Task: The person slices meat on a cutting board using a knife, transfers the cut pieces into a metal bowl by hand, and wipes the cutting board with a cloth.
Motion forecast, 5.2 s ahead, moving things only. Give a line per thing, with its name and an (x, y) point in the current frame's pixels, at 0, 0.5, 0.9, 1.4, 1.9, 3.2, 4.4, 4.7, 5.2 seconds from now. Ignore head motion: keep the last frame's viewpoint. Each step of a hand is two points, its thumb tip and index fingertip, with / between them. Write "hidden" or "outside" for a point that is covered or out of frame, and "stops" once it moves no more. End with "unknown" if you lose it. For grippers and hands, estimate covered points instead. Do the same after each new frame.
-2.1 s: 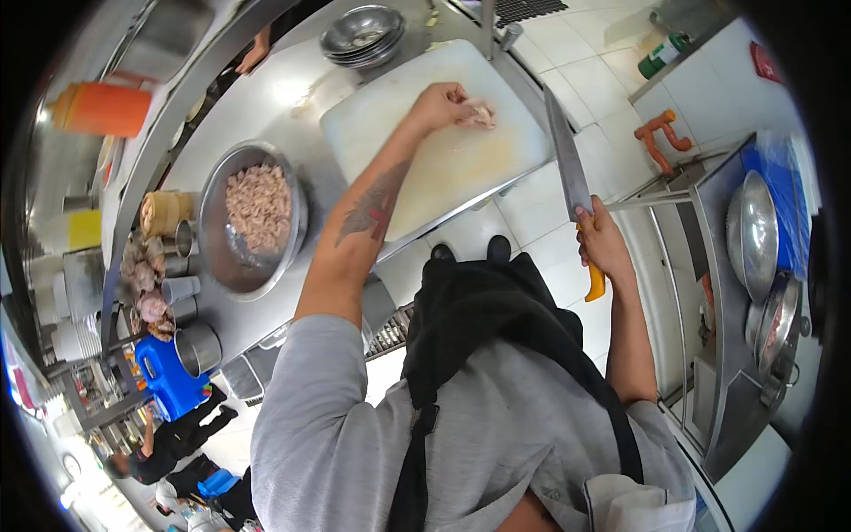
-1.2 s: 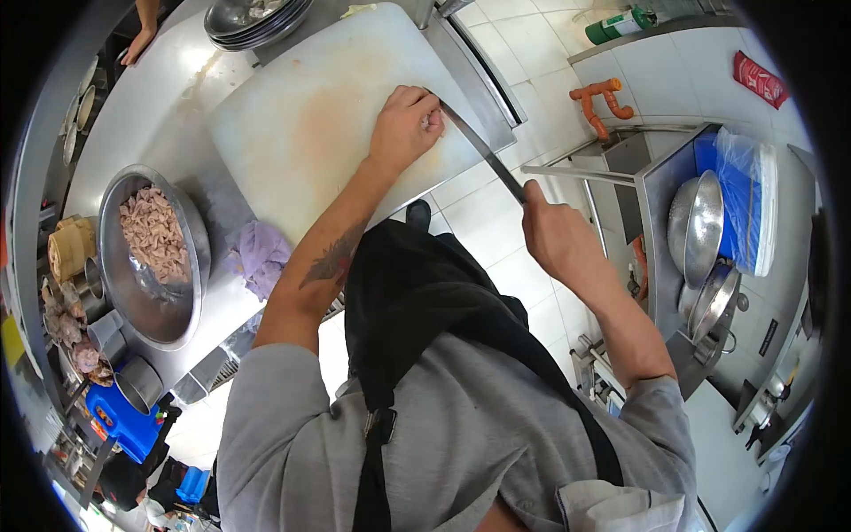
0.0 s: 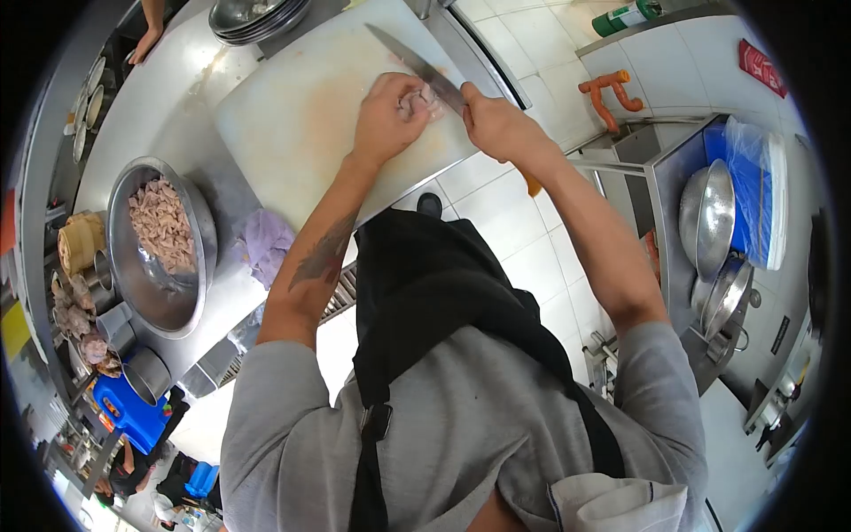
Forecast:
yellow-handled knife: (452, 96) (494, 166) (434, 97) (488, 172) (428, 107) (470, 133) (456, 108) (484, 162) (451, 121)
larger piece of meat: (422, 100) (426, 103) (419, 109) (420, 95) (418, 92) (420, 98) (404, 103) (410, 100) (403, 113)
left hand: (420, 101)/(418, 93) (427, 113)/(426, 102) (419, 115)/(419, 103) (415, 112)/(416, 101) (416, 115)/(417, 104) (416, 120)/(413, 101) (396, 115)/(394, 105) (397, 119)/(396, 112) (380, 125)/(383, 107)
right hand: (468, 109)/(474, 108) (522, 188)/(520, 177) (455, 116)/(451, 104) (505, 192)/(513, 185) (452, 132)/(450, 116) (486, 151)/(496, 149) (467, 123)/(473, 113) (518, 187)/(509, 166) (463, 137)/(465, 125)

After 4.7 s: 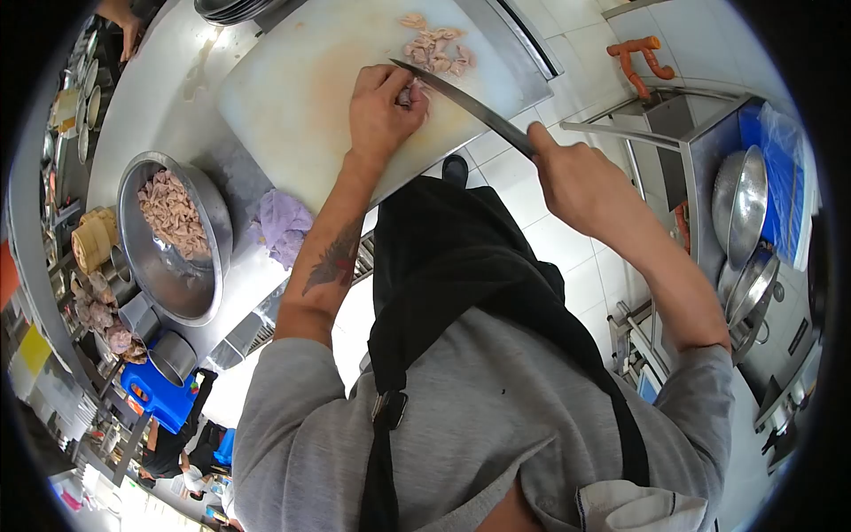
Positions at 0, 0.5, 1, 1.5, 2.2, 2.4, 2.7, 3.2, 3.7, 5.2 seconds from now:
yellow-handled knife: (515, 138) (475, 91) (511, 167) (468, 116) (446, 121) (517, 53) (523, 115) (397, 147) (337, 153) (390, 182)
larger piece of meat: (428, 66) (420, 82) (429, 72) (426, 73) (427, 71) (427, 69) (428, 80) (362, 78) hidden hidden
left hand: (414, 88)/(412, 80) (395, 96)/(397, 76) (412, 103)/(411, 90) (405, 112)/(403, 100) (397, 119)/(393, 109) (394, 77)/(370, 50) (430, 77)/(390, 38) (378, 64)/(378, 55) (130, 275)/(125, 274) (213, 234)/(204, 224)
right hand: (552, 168)/(542, 143) (490, 109)/(492, 95) (545, 203)/(541, 184) (490, 139)/(490, 124) (469, 142)/(468, 124) (531, 91)/(520, 62) (538, 143)/(533, 123) (402, 173)/(411, 168) (349, 176)/(353, 151) (392, 207)/(401, 196)

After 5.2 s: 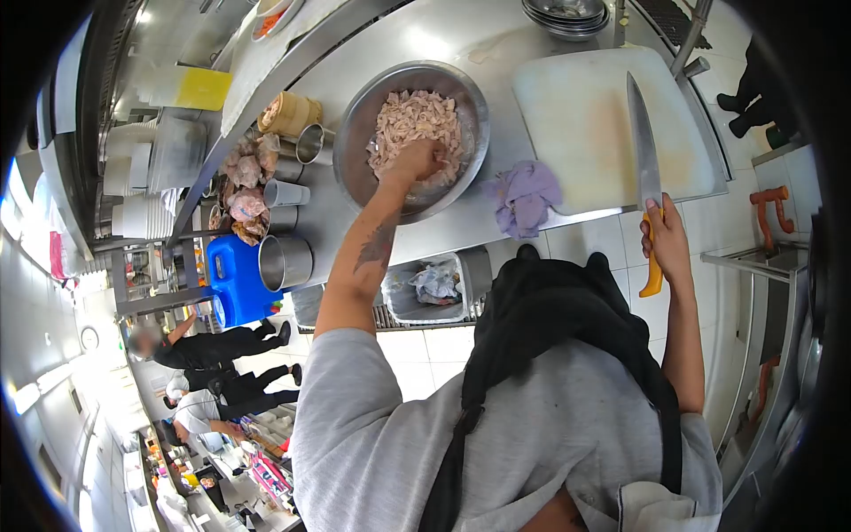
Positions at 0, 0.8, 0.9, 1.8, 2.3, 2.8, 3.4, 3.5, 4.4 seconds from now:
yellow-handled knife: (649, 184) (672, 188) (668, 186) (646, 197) (613, 193) (635, 209) (644, 222) (655, 218) (640, 181)
smaller piece of meat: hidden (430, 88) (465, 68) (579, 153) (570, 159) (568, 163) (559, 148) (565, 143) hidden
left hand: (442, 167)/(438, 156) (427, 83)/(426, 79) (460, 47)/(456, 43) (581, 158)/(575, 144) (575, 158)/(574, 150) (572, 164)/(568, 159) (564, 168)/(555, 149) (560, 155)/(551, 125) (435, 169)/(429, 160)
right hand: (649, 198)/(646, 202) (674, 202)/(672, 200) (669, 203)/(664, 204) (654, 214)/(654, 217) (631, 224)/(630, 210) (655, 231)/(650, 213) (665, 242)/(658, 222) (665, 240)/(663, 225) (643, 196)/(645, 183)

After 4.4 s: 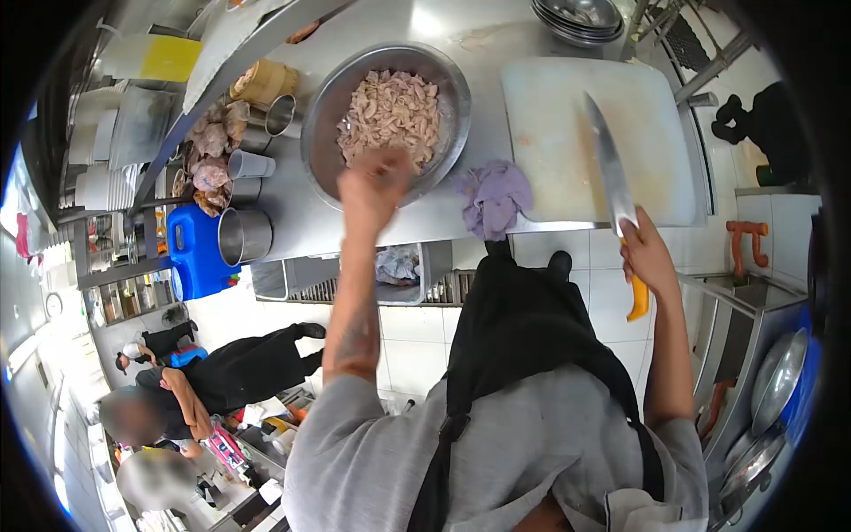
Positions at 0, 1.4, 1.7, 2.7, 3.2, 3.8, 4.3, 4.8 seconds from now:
yellow-handled knife: (621, 205) (691, 227) (686, 218) (700, 238) (688, 219) (672, 211) (655, 244) (652, 346)
purple cloth: (496, 198) (496, 198) (496, 198) (489, 155) (492, 91) (489, 43) (494, 72) (592, 324)
left hand: (406, 165)/(401, 154) (526, 137)/(523, 132) (513, 130)/(515, 118) (505, 170)/(498, 149) (491, 113)/(482, 91) (489, 49)/(475, 31) (493, 96)/(495, 71) (591, 282)/(603, 286)
right hand: (622, 222)/(626, 207) (691, 246)/(694, 240) (685, 235)/(689, 227) (697, 258)/(703, 252) (687, 240)/(694, 225) (669, 245)/(676, 234) (647, 265)/(656, 264) (627, 375)/(640, 364)

